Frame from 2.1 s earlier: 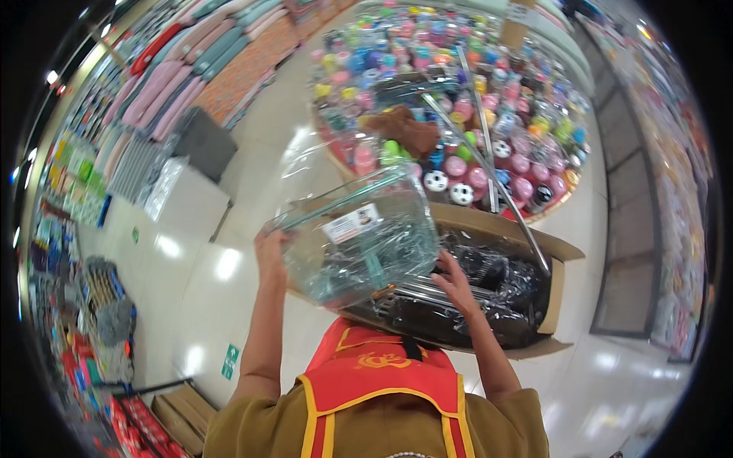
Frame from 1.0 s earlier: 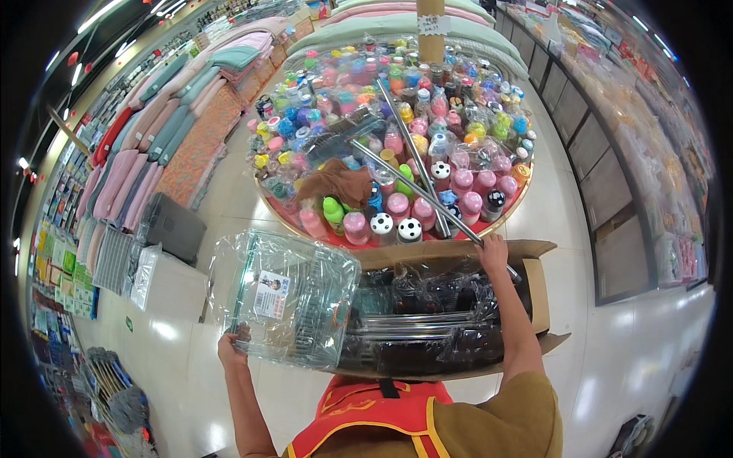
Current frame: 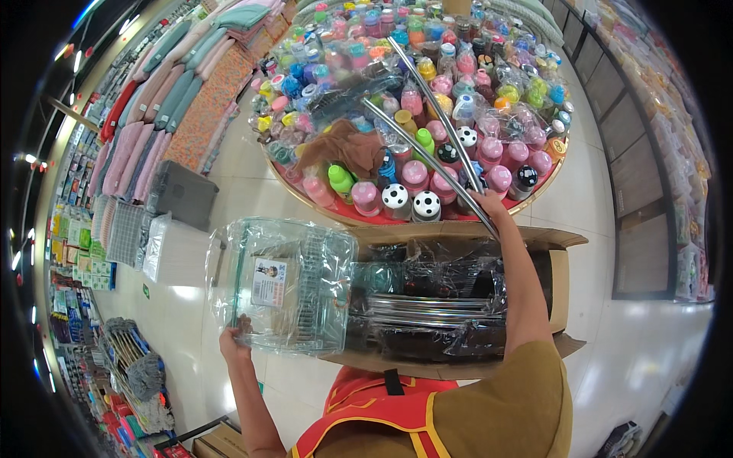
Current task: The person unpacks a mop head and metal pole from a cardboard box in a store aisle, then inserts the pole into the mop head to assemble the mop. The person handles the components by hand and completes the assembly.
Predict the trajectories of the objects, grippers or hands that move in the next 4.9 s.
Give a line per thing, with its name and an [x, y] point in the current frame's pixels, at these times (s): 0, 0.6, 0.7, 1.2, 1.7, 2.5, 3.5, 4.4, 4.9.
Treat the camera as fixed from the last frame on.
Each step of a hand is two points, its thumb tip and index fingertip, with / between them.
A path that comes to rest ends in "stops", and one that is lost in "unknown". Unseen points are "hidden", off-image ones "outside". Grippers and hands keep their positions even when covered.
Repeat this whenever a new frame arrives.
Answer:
clear green mop bucket in plastic wrap: [286, 286] [312, 246] [326, 248] [393, 319] [449, 379] [490, 438] outside outside outside
chrome metal pole: [441, 114] [616, 158] [648, 235] outside outside outside outside outside outside
left hand: [233, 329]/[238, 316] [243, 282]/[247, 269] [255, 276]/[260, 263] [309, 301]/[320, 291] [371, 359]/[387, 348] [457, 418]/[467, 412] [477, 446]/[485, 441] [465, 444]/[467, 445] [459, 442]/[458, 444]
right hand: [467, 193]/[470, 201] [573, 266]/[560, 247] [585, 310]/[578, 296] outside outside outside outside outside outside

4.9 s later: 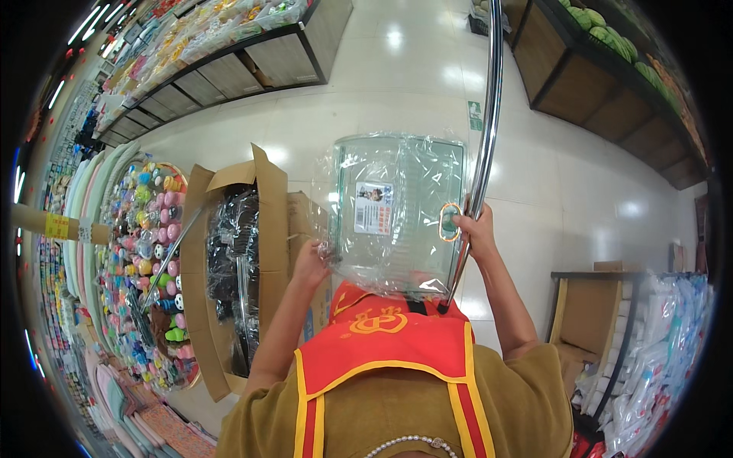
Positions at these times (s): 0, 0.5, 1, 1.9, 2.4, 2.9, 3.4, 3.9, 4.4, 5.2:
clear green mop bucket in plastic wrap: [396, 215] [372, 234] [388, 238] [381, 241] [380, 242] [379, 239] [378, 240] [374, 245] stops
chrome metal pole: [488, 143] [434, 125] [447, 166] [423, 169] [427, 174] [365, 158] [361, 177] [363, 176] [411, 137] [485, 160]
left hand: [318, 241]/[331, 240] [347, 131]/[356, 134] [413, 161]/[385, 176] [396, 161]/[373, 179] [394, 164]/[372, 180] [390, 165]/[370, 174] [392, 169]/[370, 181] [389, 176]/[368, 186] [391, 173]/[367, 182] [380, 192]/[363, 180]
right hand: [451, 217]/[461, 213] [424, 232]/[439, 227] [439, 243]/[451, 232] [429, 233]/[442, 225] [431, 234]/[447, 228] [426, 245]/[438, 237] [418, 257]/[426, 238] [415, 253]/[419, 237] [433, 249]/[440, 242] [496, 245]/[509, 249]

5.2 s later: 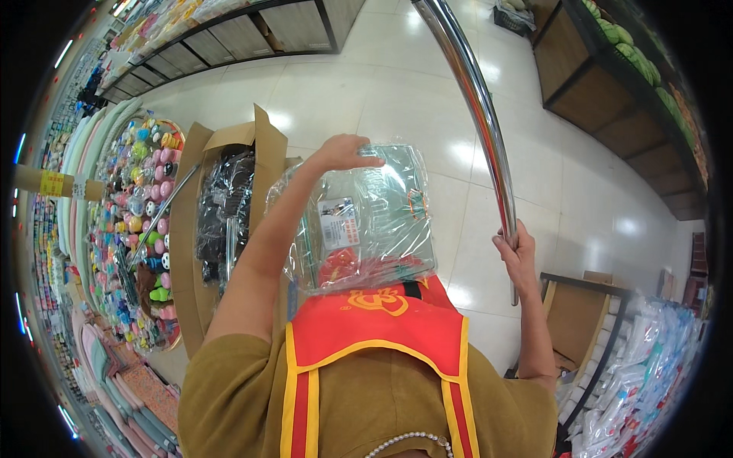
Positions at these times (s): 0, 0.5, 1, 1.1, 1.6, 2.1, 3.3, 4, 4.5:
chrome metal pole: [493, 147] [417, 144] [371, 148] [374, 155] [383, 206] [391, 179] [421, 123] [381, 174] [383, 193]
left hand: [380, 166]/[364, 151] [381, 156]/[367, 146] [376, 156]/[362, 153] [381, 156]/[366, 151] [381, 159]/[364, 152] [374, 163]/[363, 155] [372, 165]/[348, 148] [383, 165]/[355, 155] [383, 165]/[359, 149]
right hand: [494, 235]/[506, 241] [424, 223]/[437, 214] [423, 229]/[429, 222] [421, 230]/[426, 223] [414, 232]/[428, 227] [416, 224]/[434, 228] [444, 218]/[448, 214] [413, 221]/[420, 204] [411, 226]/[419, 213]

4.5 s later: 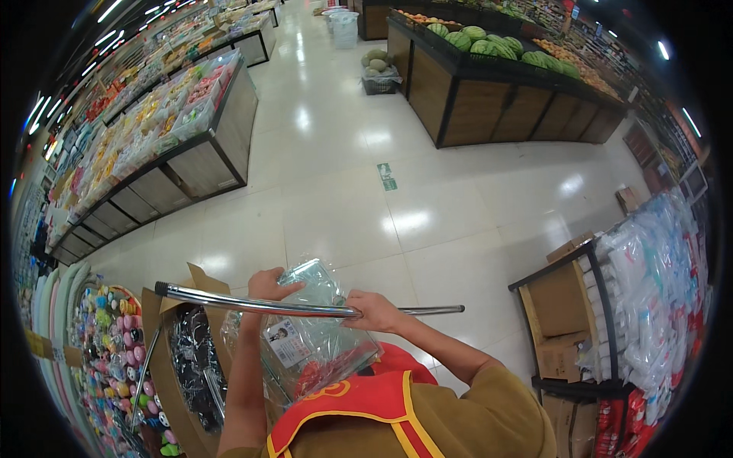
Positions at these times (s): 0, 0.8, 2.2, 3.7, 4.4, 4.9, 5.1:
chrome metal pole: [312, 309] [307, 325] [325, 304] [327, 273] [300, 275] stops
right hand: [346, 325]/[348, 312] [341, 339]/[339, 324] [353, 320]/[351, 307] [361, 303]/[369, 297] [353, 326]/[353, 316] [339, 319]/[345, 312] [341, 315]/[344, 308]

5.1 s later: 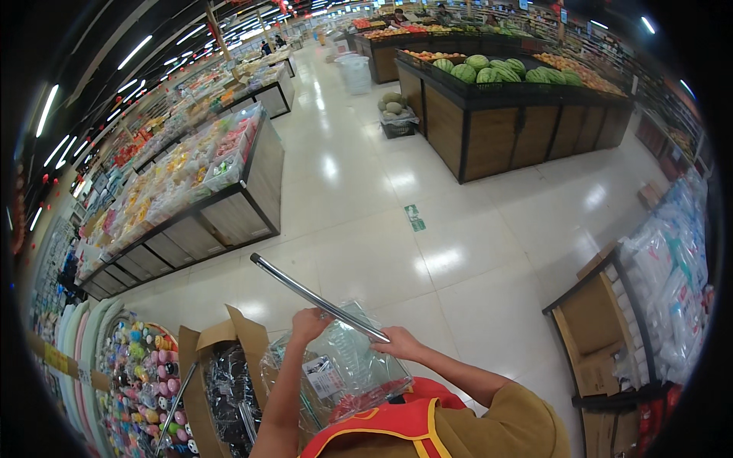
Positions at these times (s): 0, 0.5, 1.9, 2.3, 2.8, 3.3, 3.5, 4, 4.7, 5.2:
chrome metal pole: [332, 310] [340, 322] [344, 350] [352, 349] [355, 355] [363, 355] [357, 345] [357, 317] [363, 336] [368, 338]
right hand: [373, 348]/[376, 341] [373, 345]/[380, 340] [380, 358]/[380, 350] [386, 365]/[383, 355] [385, 362]/[387, 355] [386, 363]/[386, 354] [387, 357]/[392, 349] [382, 353]/[391, 347] [383, 353]/[385, 347] [389, 350]/[392, 344]

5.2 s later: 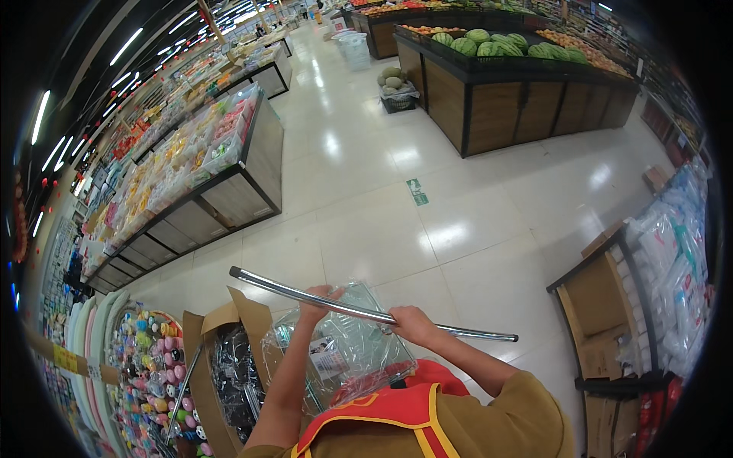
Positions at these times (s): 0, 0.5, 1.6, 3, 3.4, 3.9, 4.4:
clear green mop bucket in plastic wrap: [346, 349] [345, 349] [352, 346] [332, 358] [374, 379] stops
chrome metal pole: [369, 315] [366, 318] [387, 272] [366, 184] [360, 244] [376, 272] [375, 269]
left hand: [343, 290]/[327, 299] [340, 291]/[326, 298] [351, 287]/[337, 293] [321, 267]/[309, 287] [364, 315]/[371, 316] [383, 317]/[389, 310] [388, 325]/[388, 323]
right hand: [390, 328]/[393, 321] [383, 328]/[392, 320] [406, 319]/[409, 319] [381, 283]/[384, 286] [388, 314]/[391, 315] [394, 318]/[395, 318] [392, 316]/[398, 320]

